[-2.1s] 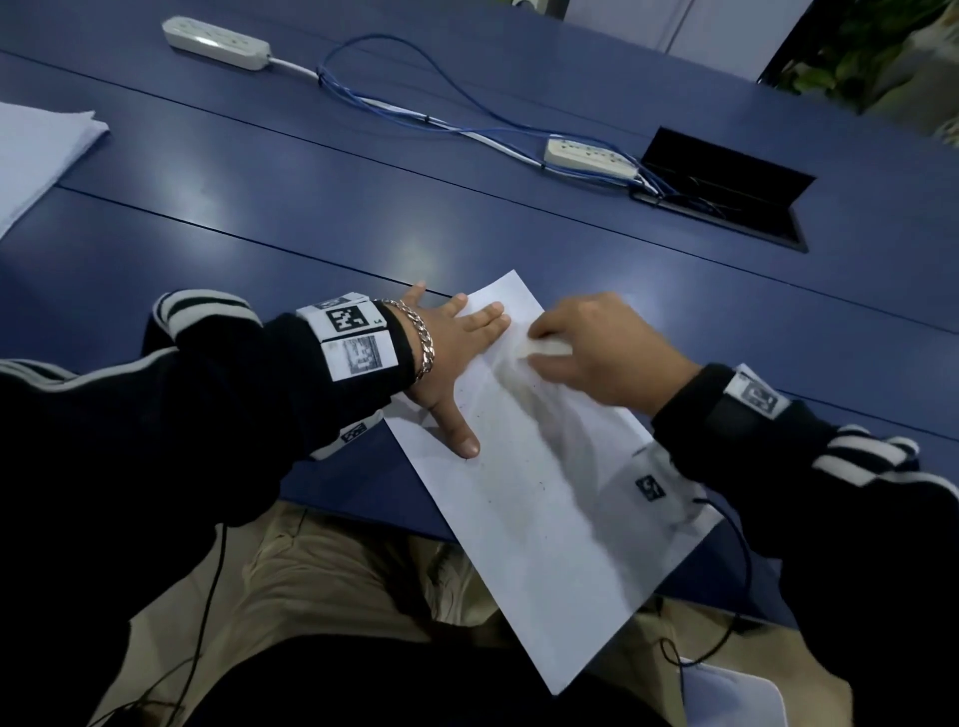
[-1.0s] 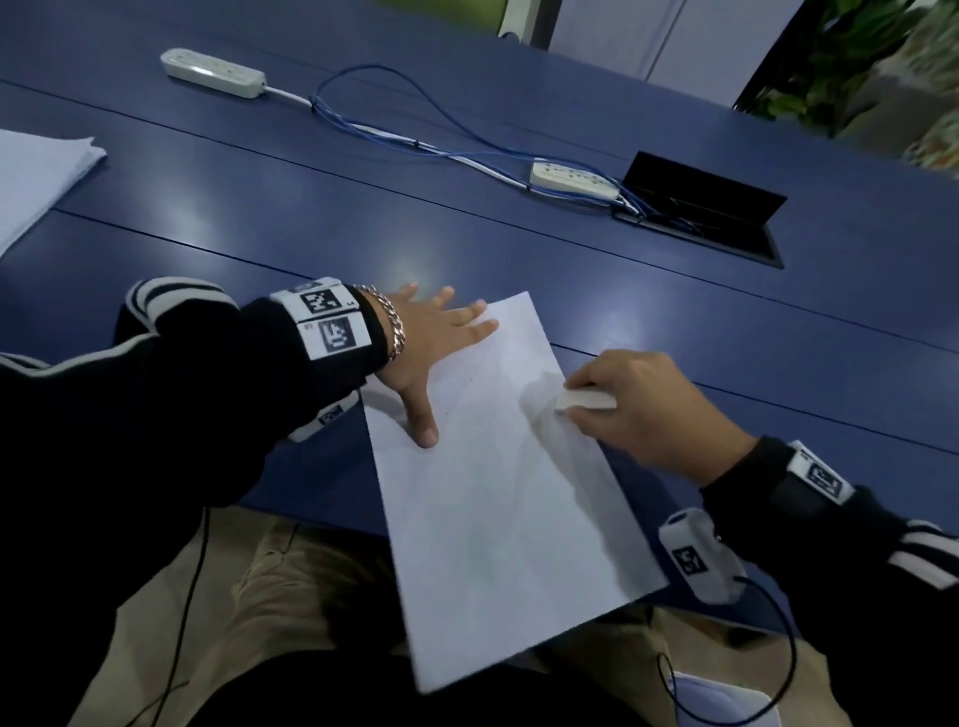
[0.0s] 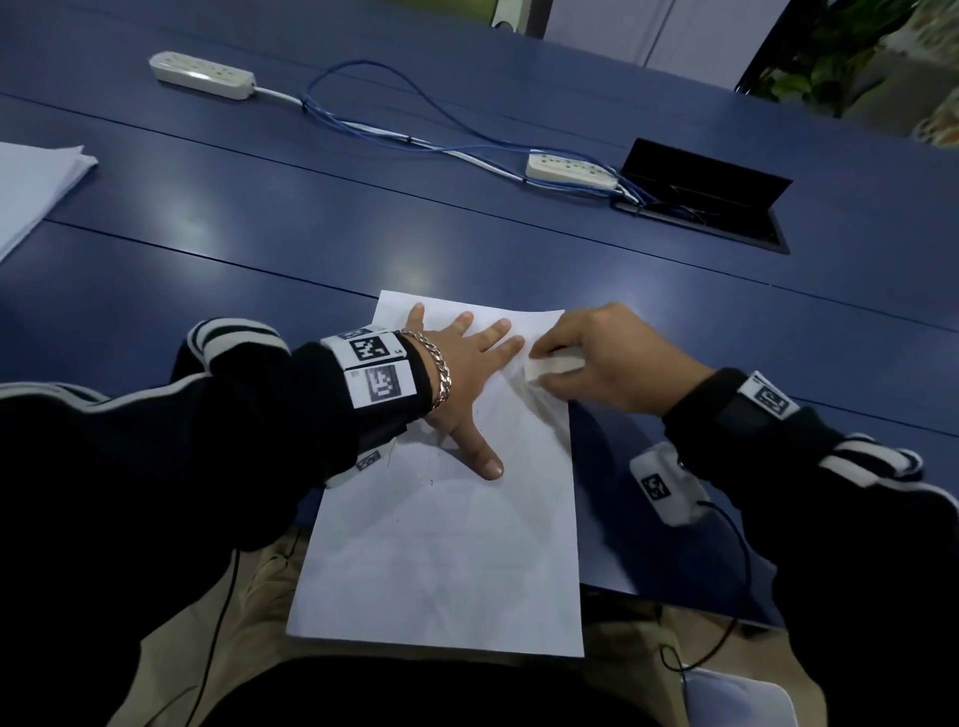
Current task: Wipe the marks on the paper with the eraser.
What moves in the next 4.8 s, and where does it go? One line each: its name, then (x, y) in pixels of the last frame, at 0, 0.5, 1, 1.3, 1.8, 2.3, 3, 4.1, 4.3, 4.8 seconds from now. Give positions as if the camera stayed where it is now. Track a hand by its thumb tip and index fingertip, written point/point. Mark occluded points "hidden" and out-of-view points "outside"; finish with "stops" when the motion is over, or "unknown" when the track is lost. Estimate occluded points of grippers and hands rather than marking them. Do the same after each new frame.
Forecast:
white sheet of paper: (450, 468) (453, 471) (450, 470) (458, 472) (462, 469) (464, 469) (468, 465) (469, 455) stops
white eraser: (556, 364) (555, 405) (560, 409) (580, 400) (542, 383) (534, 425) (550, 438) (558, 411) (529, 388) (516, 412)
left hand: (500, 478)/(516, 334) (498, 480)/(515, 334) (497, 482)/(515, 333) (480, 478)/(523, 339) (465, 489)/(505, 337) (465, 490)/(504, 337) (470, 487)/(533, 351) (426, 501)/(492, 349) stops
right hand: (545, 385)/(534, 360) (542, 421)/(535, 400) (541, 426)/(535, 408) (561, 418)/(555, 399) (530, 395)/(530, 379) (518, 442)/(519, 435) (537, 455)/(531, 439) (544, 429)/(539, 409) (513, 406)/(514, 384) (505, 427)/(514, 415)

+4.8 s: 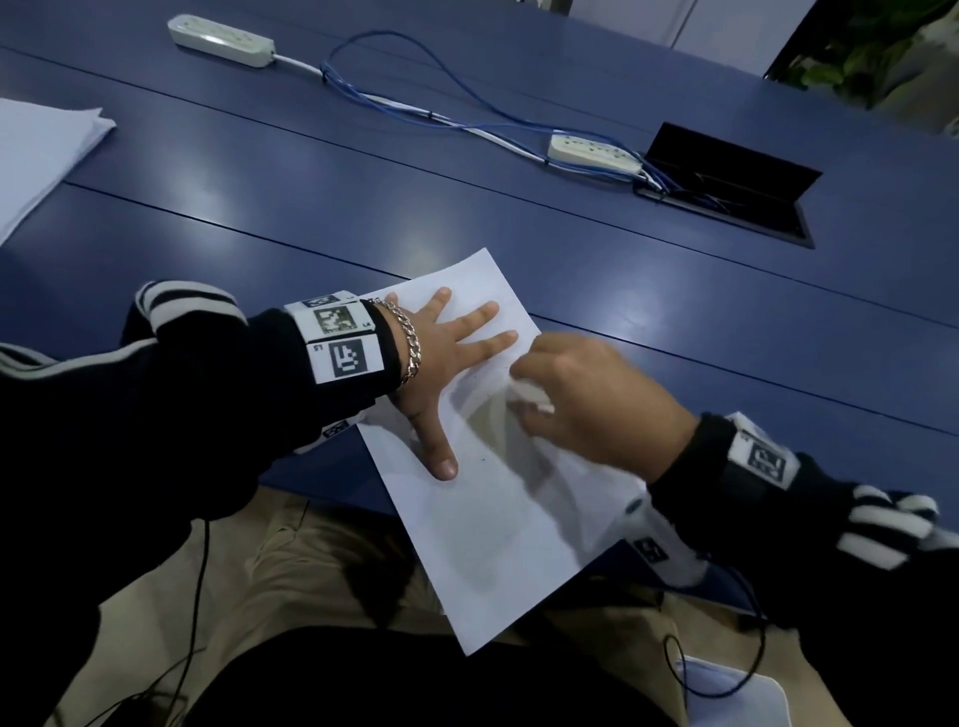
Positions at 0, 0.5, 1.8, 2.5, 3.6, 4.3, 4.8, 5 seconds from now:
white sheet of paper: (484, 435) (482, 435) (471, 423) (464, 423) (460, 401) (461, 402) (460, 401) (466, 390)
white eraser: (533, 396) (483, 428) (527, 438) (547, 367) (636, 416) (573, 401) (549, 426) (553, 440)
left hand: (443, 480)/(510, 329) (442, 482)/(511, 331) (464, 501)/(518, 343) (442, 499)/(495, 328) (463, 478)/(518, 337) (444, 499)/(541, 363) (446, 498)/(540, 361) (453, 485)/(543, 353)
right hand: (522, 410)/(531, 398) (499, 442)/(505, 433) (520, 453)/(525, 438) (533, 386)/(532, 370) (610, 426)/(611, 410) (555, 417)/(565, 405) (543, 437)/(553, 427) (534, 455)/(539, 447)

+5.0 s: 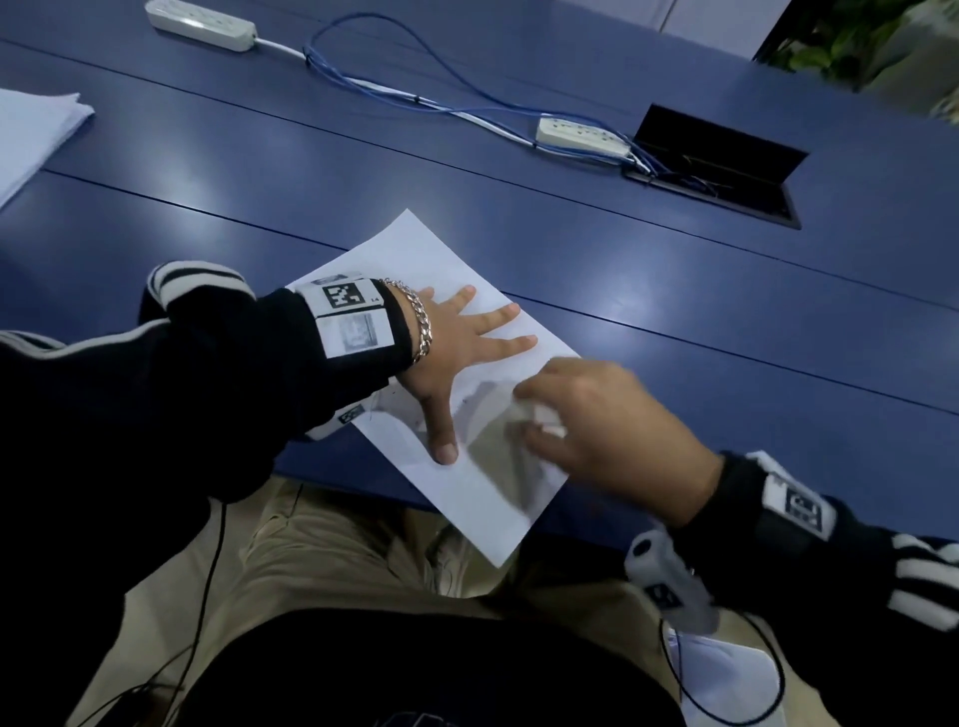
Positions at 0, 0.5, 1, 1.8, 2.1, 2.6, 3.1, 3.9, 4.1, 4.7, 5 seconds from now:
white sheet of paper: (456, 372) (451, 345) (451, 345) (451, 348) (450, 347) (441, 349) (442, 350) (441, 349) (442, 342) (445, 317) (444, 322)
white eraser: (542, 418) (558, 364) (492, 442) (494, 430) (495, 426) (611, 390) (494, 428) (511, 406) (549, 378) (528, 375) (498, 434)
left hand: (445, 465)/(532, 334) (430, 456)/(516, 334) (431, 458)/(517, 335) (430, 457)/(517, 336) (427, 459)/(515, 336) (406, 456)/(499, 337) (407, 464)/(512, 346) (404, 462)/(511, 346) (409, 453)/(512, 342) (445, 428)/(514, 336) (444, 433)/(515, 334)
right hand: (524, 432)/(529, 425) (535, 377)/(541, 356) (481, 452)/(486, 453) (472, 488)/(470, 482) (494, 428)/(505, 428) (589, 398)/(593, 381) (492, 432)/(500, 424) (513, 414)/(528, 412) (530, 391)/(538, 379) (516, 388)/(515, 370) (497, 448)/(496, 444)

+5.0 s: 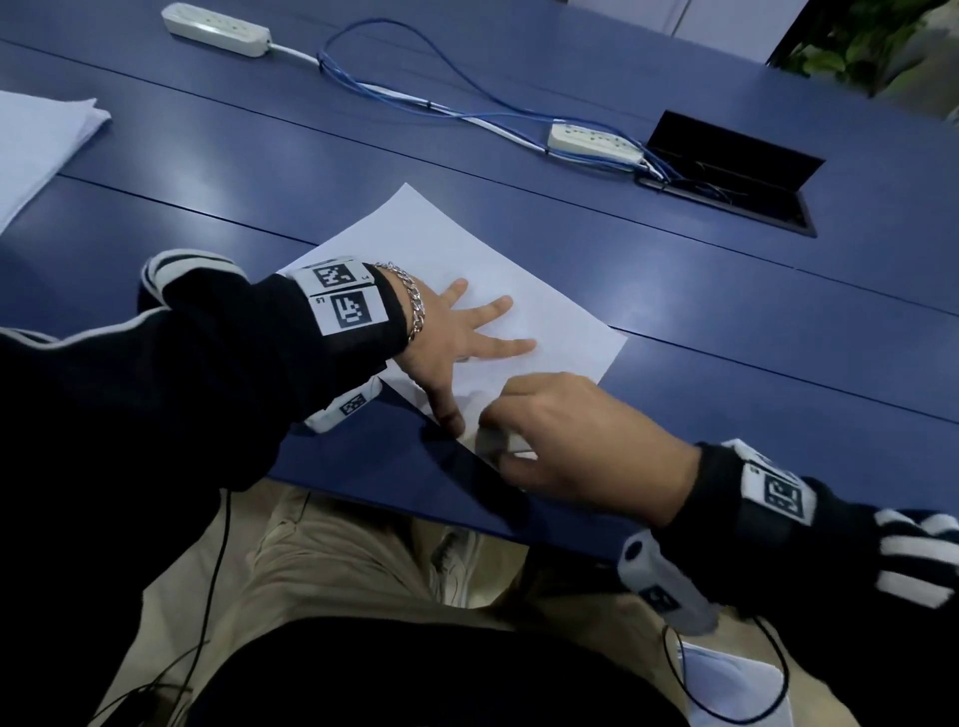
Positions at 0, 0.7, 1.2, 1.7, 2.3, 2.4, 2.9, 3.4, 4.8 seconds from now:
white sheet of paper: (456, 330) (451, 328) (438, 351) (422, 355) (427, 355) (429, 356) (425, 355) (423, 374) (422, 375)
white eraser: (509, 445) (511, 397) (597, 414) (547, 405) (517, 462) (538, 406) (563, 380) (589, 419) (549, 415)
left hand: (454, 442)/(527, 342) (453, 440)/(517, 339) (455, 452)/(500, 335) (466, 485)/(522, 331) (464, 487)/(522, 333) (465, 489)/(522, 330) (465, 487)/(522, 329) (502, 485)/(526, 338) (507, 495)/(526, 328)
right hand: (509, 460)/(507, 456) (514, 403)/(509, 392) (578, 425)/(577, 406) (529, 419)/(537, 405) (522, 477)/(515, 471) (530, 430)/(532, 422) (545, 394)/(548, 374) (567, 432)/(567, 409) (547, 422)/(563, 419)

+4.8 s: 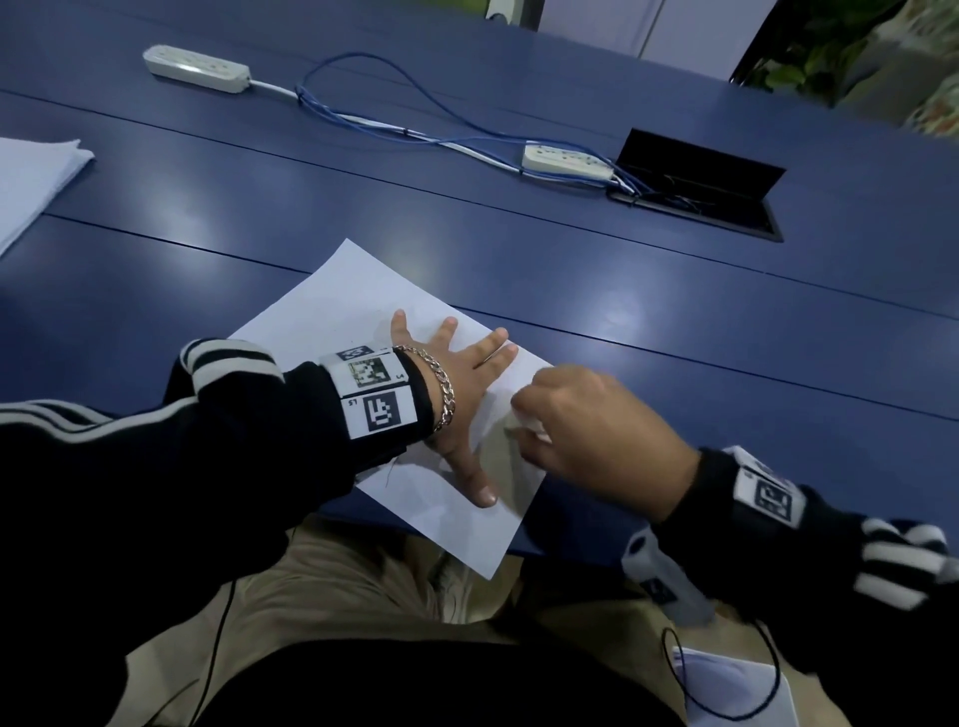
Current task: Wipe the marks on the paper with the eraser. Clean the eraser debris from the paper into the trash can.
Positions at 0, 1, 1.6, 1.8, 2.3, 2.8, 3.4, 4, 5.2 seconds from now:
white sheet of paper: (408, 393) (424, 388) (442, 385) (442, 385) (443, 385) (439, 402) (457, 403) (521, 467) outside
white eraser: (530, 426) (569, 456) (691, 414) (685, 417) (696, 421) stops
left hand: (493, 507)/(506, 342) (355, 339)/(383, 319) (391, 223)/(410, 212) (405, 232)/(416, 224) (421, 268)/(419, 234) (411, 285)/(408, 252) (398, 273)/(400, 277) (376, 418)/(432, 388) (663, 689)/(682, 692)
right hand: (529, 432)/(544, 429) (551, 463)/(539, 442) (674, 415)/(683, 416) (659, 433)/(646, 393) (485, 557)/(460, 514) (487, 564)/(459, 539) (537, 546)/(520, 525) (715, 581)/(741, 559) outside

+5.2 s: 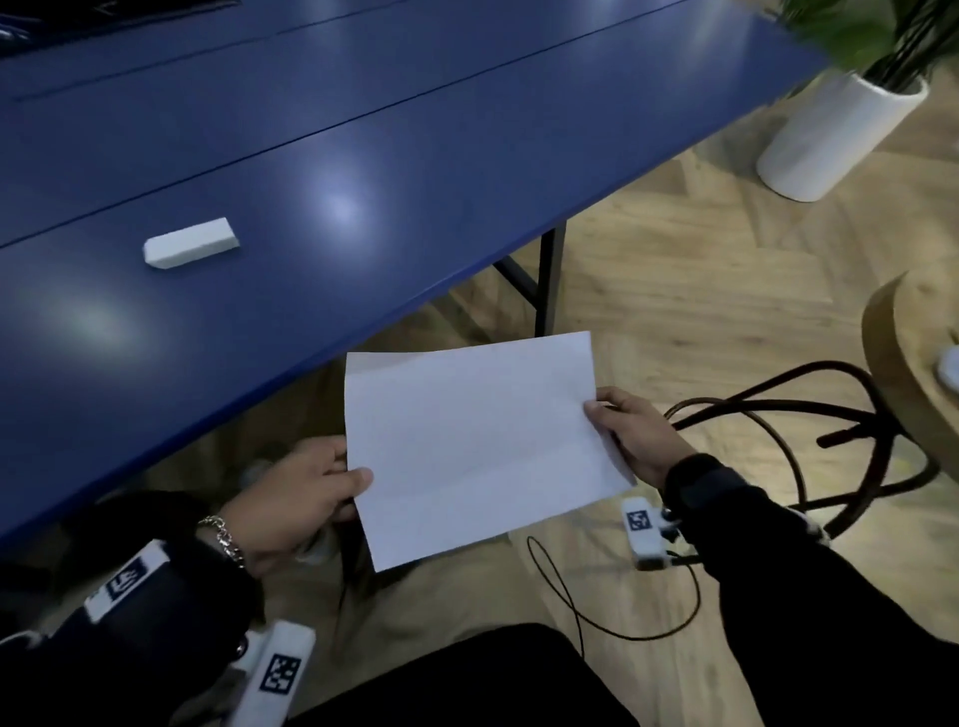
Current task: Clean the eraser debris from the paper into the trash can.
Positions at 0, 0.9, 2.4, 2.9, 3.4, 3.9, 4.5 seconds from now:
white sheet of paper: (482, 442) (470, 425) (465, 429) (443, 426) (458, 442) (452, 456) (452, 454)
left hand: (364, 477)/(387, 463) (412, 449)/(442, 436) (421, 444)/(447, 420) (402, 427)/(417, 406) (412, 406)/(415, 424) (399, 414)/(419, 424) (392, 411)/(407, 415)
right hand: (588, 408)/(580, 408) (522, 461)/(511, 440) (464, 392)/(463, 368) (529, 417)/(522, 430) (526, 412)/(527, 408) (500, 442)/(502, 436) (527, 459)/(527, 453)

